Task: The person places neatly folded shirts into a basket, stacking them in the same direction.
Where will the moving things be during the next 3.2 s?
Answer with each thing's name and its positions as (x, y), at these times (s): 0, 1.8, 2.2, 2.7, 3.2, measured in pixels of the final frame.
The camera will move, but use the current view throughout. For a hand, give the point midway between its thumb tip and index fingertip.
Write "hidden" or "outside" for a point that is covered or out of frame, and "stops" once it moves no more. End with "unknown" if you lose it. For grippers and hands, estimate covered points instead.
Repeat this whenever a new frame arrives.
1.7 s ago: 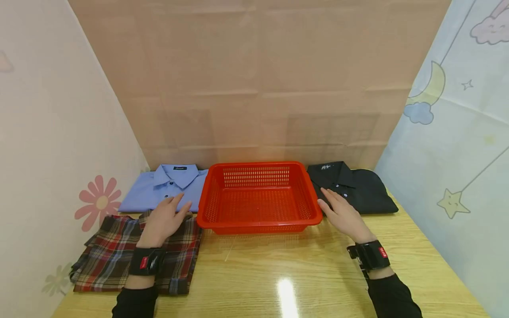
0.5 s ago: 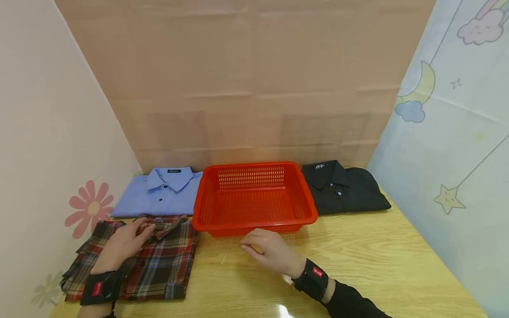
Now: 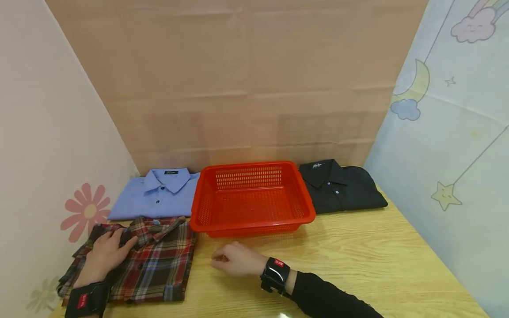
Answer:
folded plaid shirt: (135, 258) (140, 260) (140, 259) (135, 257) (135, 239)
left hand: (127, 234) (96, 255) (101, 260) (94, 257) (90, 229)
right hand: (212, 268) (180, 252) (178, 256) (171, 250) (173, 230)

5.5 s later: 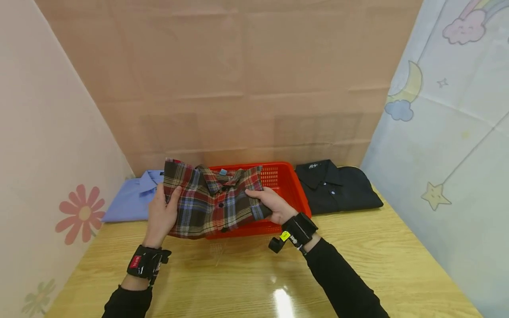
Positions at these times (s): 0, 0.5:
folded plaid shirt: (215, 201) (232, 191)
left hand: (177, 187) (188, 178)
right hand: (249, 192) (276, 182)

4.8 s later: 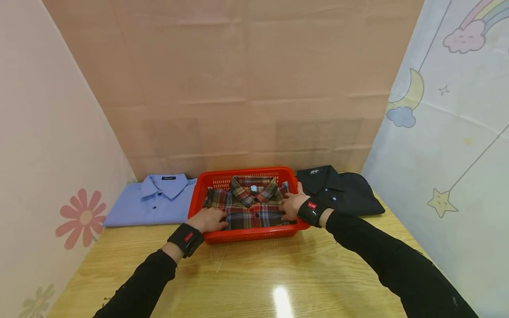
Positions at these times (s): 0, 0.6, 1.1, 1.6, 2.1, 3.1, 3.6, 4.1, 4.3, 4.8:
left hand: (230, 223) (228, 227) (230, 221) (232, 210) (214, 204) (172, 214) (162, 220) (162, 222) (160, 224) (142, 225)
right hand: (281, 215) (289, 219) (288, 220) (278, 211) (260, 207) (213, 230) (190, 248) (171, 263) (172, 254) (172, 245)

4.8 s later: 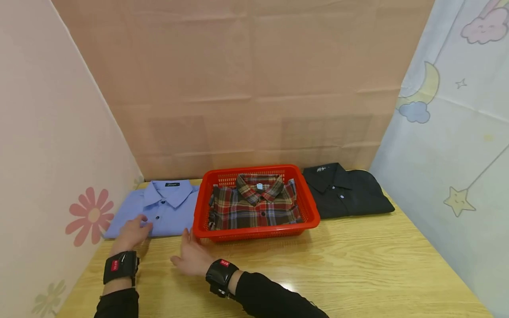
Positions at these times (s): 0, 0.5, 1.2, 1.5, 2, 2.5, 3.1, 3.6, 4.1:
folded light blue shirt: (154, 209) (155, 209) (155, 210) (155, 212) (154, 215) (154, 220) (151, 227) (150, 233) (150, 234)
left hand: (148, 224) (124, 228) (122, 230) (118, 229) (119, 234) (109, 236) (105, 230) (106, 236) (112, 237)
right hand: (179, 245) (180, 239) (183, 235) (185, 237) (184, 236) (189, 236) (184, 238) (188, 238) (178, 233)

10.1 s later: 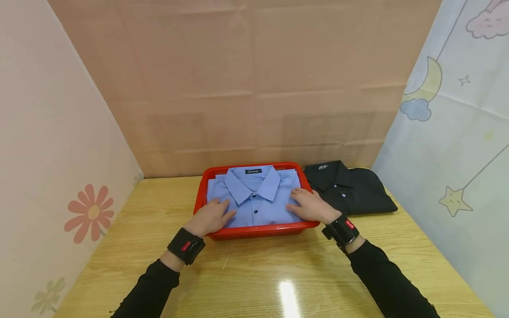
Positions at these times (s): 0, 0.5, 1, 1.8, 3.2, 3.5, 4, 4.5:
left hand: (235, 210) (240, 217) (245, 214) (291, 220) (350, 246) (342, 241) (337, 225) (338, 225)
right hand: (292, 204) (300, 214) (303, 211) (314, 198) (358, 192) (376, 192) (393, 201) (391, 206)

